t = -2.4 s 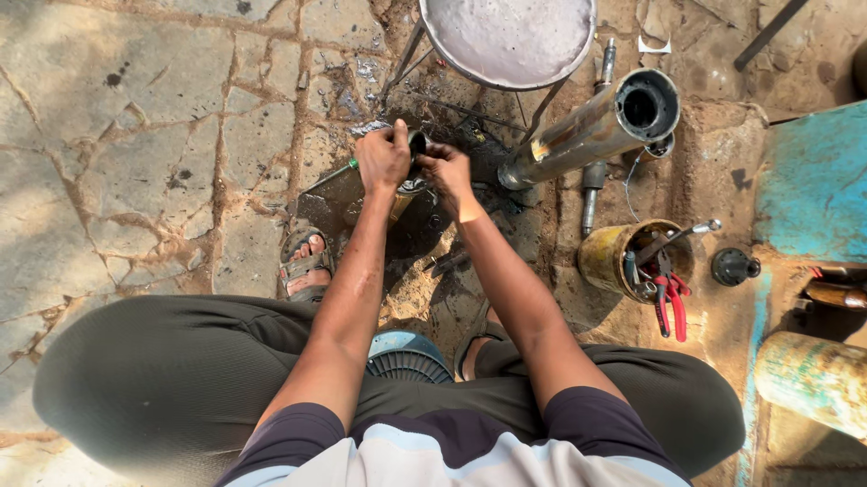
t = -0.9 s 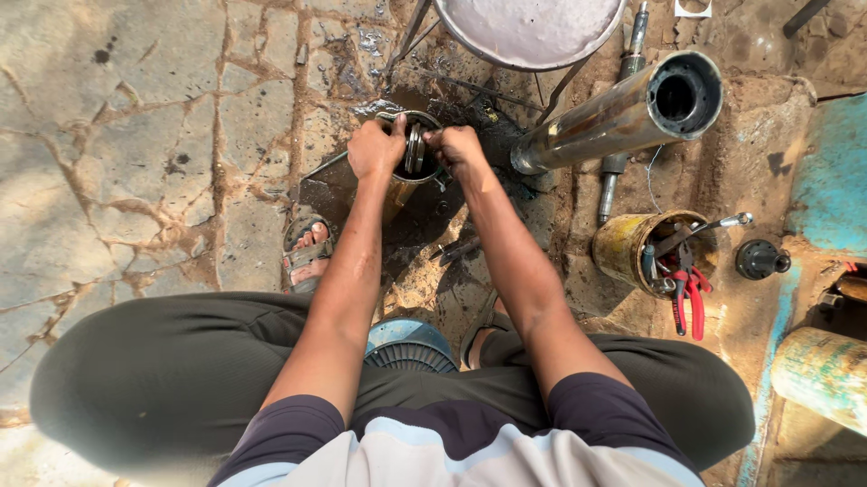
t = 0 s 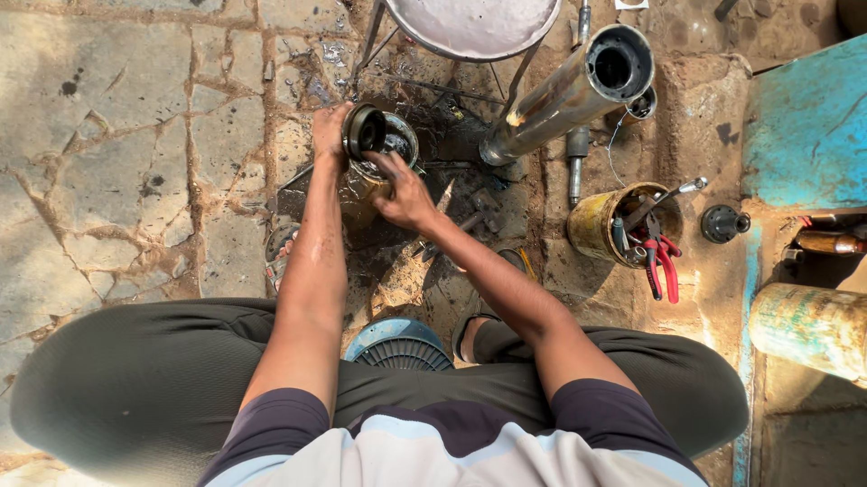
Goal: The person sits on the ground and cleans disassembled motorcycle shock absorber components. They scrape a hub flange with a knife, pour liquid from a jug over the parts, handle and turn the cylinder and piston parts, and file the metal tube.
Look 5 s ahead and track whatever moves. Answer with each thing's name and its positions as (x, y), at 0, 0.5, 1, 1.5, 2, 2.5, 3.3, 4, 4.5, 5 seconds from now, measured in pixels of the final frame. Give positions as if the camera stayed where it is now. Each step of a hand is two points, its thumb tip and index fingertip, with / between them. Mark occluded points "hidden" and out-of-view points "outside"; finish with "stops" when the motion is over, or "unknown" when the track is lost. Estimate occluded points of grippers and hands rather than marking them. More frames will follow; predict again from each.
round black hub flange: (363, 133) (378, 136) (379, 134) (392, 138) (392, 141) (371, 137) (391, 138) (395, 91) (417, 70) (402, 71)
left hand: (349, 98)/(354, 107) (366, 107)/(373, 118) (367, 97)/(371, 110) (381, 108)/(362, 121) (378, 120)/(369, 133) (350, 113)/(359, 129) (374, 108)/(379, 127) (388, 84)/(372, 88) (373, 96)/(370, 100) (384, 58)/(399, 55)
right hand: (382, 195)/(369, 150) (431, 164)/(396, 133) (400, 185)/(383, 141) (432, 140)/(419, 124) (422, 138)/(422, 127) (402, 131)/(399, 125) (406, 128)/(406, 125) (411, 97)/(417, 85) (451, 70)/(444, 62) (435, 62)/(427, 52)

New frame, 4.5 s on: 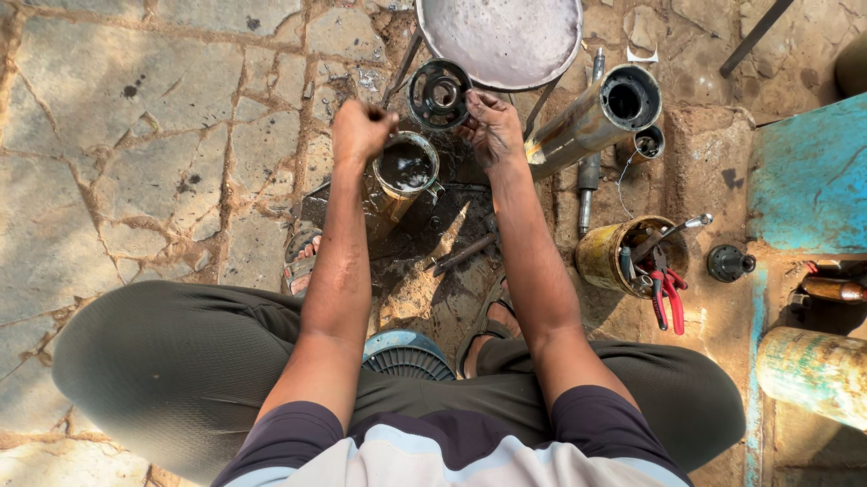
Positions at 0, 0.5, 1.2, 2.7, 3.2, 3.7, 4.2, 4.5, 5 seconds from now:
round black hub flange: (440, 95) (426, 93) (421, 89) (468, 95) (712, 208) (766, 261) (746, 251) (751, 255) (768, 251)
left hand: (397, 116)/(394, 120) (412, 79)/(425, 78) (419, 95)/(408, 80) (362, 70)/(375, 99) (375, 143)/(357, 133) (388, 149)/(358, 141) (386, 149)/(361, 139) (393, 151)/(365, 140) (406, 151)/(383, 139)
right hand: (472, 97)/(466, 90) (458, 87)/(451, 79) (459, 91)/(463, 94) (507, 73)/(476, 68) (708, 209)/(743, 215) (759, 268)/(785, 267) (742, 250)/(769, 258) (748, 259)/(783, 267) (641, 228)/(651, 195)

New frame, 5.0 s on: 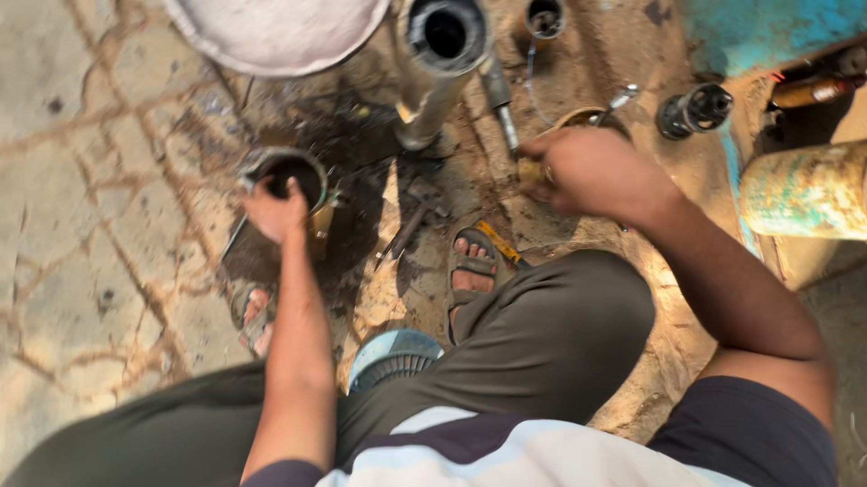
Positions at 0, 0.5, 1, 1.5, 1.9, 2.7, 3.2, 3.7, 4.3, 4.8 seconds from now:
long dark metal shaft with silver ends: (494, 78) (494, 78) (494, 78) (494, 78) (494, 78) (494, 78) (494, 78) (475, 8) (529, 6) (559, 133)
left hand: (294, 175)/(265, 174) (271, 189)/(255, 205) (281, 186)/(278, 202) (267, 184)/(292, 199) (242, 211)/(249, 208) (372, 174)/(365, 160) (306, 58)/(299, 52) (301, 21)/(300, 33) (298, 19)/(295, 36) (216, 164)/(206, 136)
right hand: (527, 189)/(526, 145) (444, 290)/(433, 246) (422, 322)/(401, 286) (439, 291)/(416, 240) (463, 215)/(455, 169) (495, 154)/(503, 153) outside outside outside (608, 55)/(617, 67)

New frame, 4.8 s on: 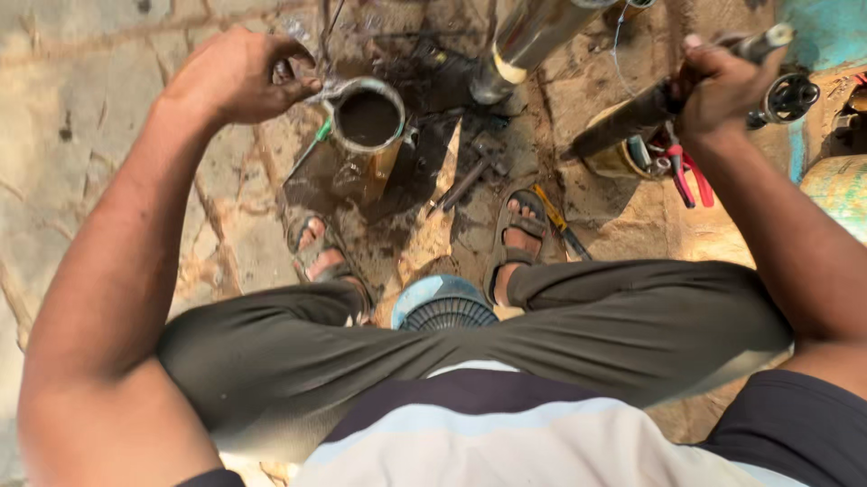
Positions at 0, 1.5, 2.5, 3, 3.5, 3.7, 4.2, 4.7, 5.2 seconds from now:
long dark metal shaft with silver ends: (657, 106) (389, 73) (404, 30) (402, 55) (402, 107) (401, 127) stops
left hand: (315, 91)/(305, 62) (317, 101)/(327, 95) (408, 30)/(392, 30) (429, 20)/(404, 61) unknown
right hand: (712, 36)/(719, 49) (357, 15)/outside (377, 44)/(377, 41) (404, 117)/(410, 110) (434, 134)/(443, 134) (432, 138)/(442, 138) (429, 111)/(433, 113) (405, 87)/(391, 101) (434, 87)/(423, 93)

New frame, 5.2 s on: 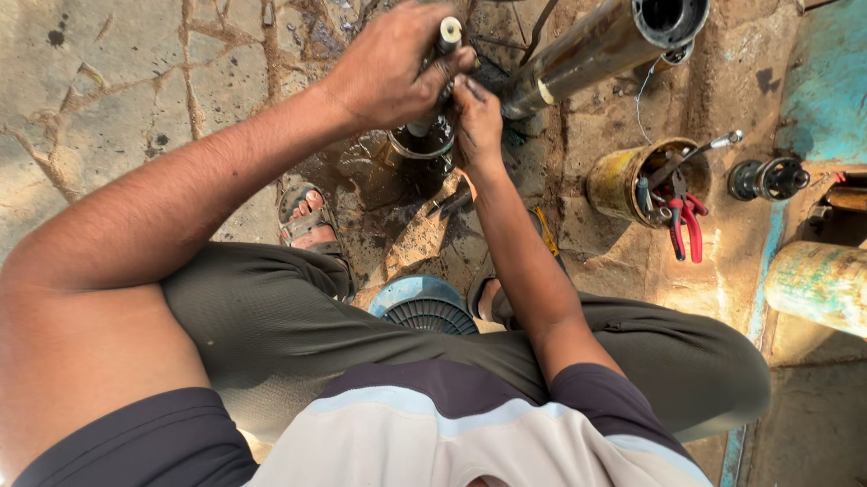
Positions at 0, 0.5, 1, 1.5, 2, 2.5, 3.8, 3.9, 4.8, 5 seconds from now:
long dark metal shaft with silver ends: (428, 111) (425, 103) (430, 104) (422, 121) (403, 109) (417, 111) (407, 96) (400, 100) (373, 96) (374, 99)
left hand: (465, 59)/(444, 45) (457, 45)/(435, 28) (467, 59)/(440, 49) (441, 74)/(426, 61) (412, 46)/(397, 60) (460, 30)/outside (423, 89)/(410, 63) (413, 82)/(400, 59) (341, 65)/(355, 58) (338, 60)/(357, 61)
right hand: (460, 83)/(448, 86) (434, 100)/(417, 97) (438, 103)/(430, 104) (430, 91)/(415, 87) (442, 63)/(438, 70) (470, 130)/(478, 49) (428, 86)/(418, 88) (431, 97)/(422, 96) (435, 96)/(431, 94) (440, 103)/(437, 101)

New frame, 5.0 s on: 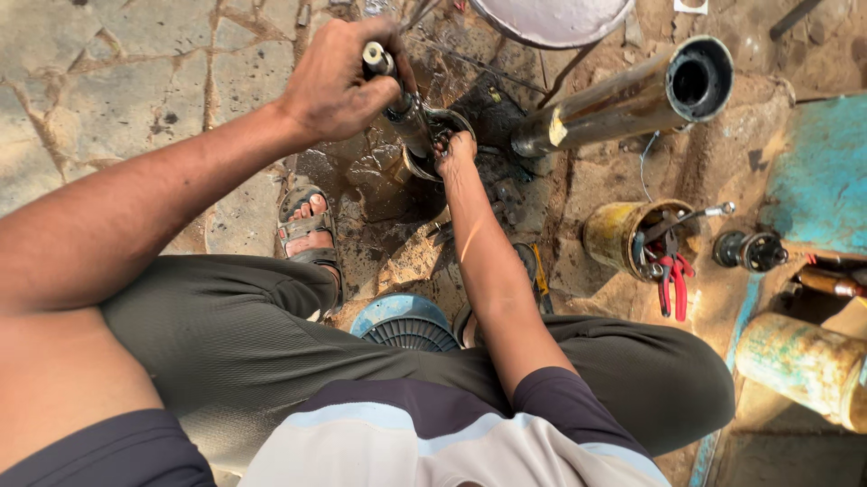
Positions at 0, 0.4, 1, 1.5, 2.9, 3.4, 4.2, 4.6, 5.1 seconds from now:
long dark metal shaft with silver ends: (408, 119) (407, 132) (444, 76) (434, 126) (496, 53) (473, 118) (444, 112) (440, 110) (469, 78)
left hand: (381, 77)/(399, 81) (380, 100)/(390, 105) (444, 82)/(441, 83) (445, 79)/(442, 85) (512, 56)/(511, 33) (516, 74)/(522, 47) (489, 36)/(484, 33) (480, 28)/(472, 25) (495, 42)/(492, 21)
right hand: (454, 129)/(452, 127) (457, 122)/(450, 117) (454, 120)/(450, 104) (460, 109)/(451, 102) (455, 102)/(480, 77) (434, 108)/(484, 76) (429, 142)/(422, 127) (449, 109)/(443, 108) (469, 100)/(466, 79)

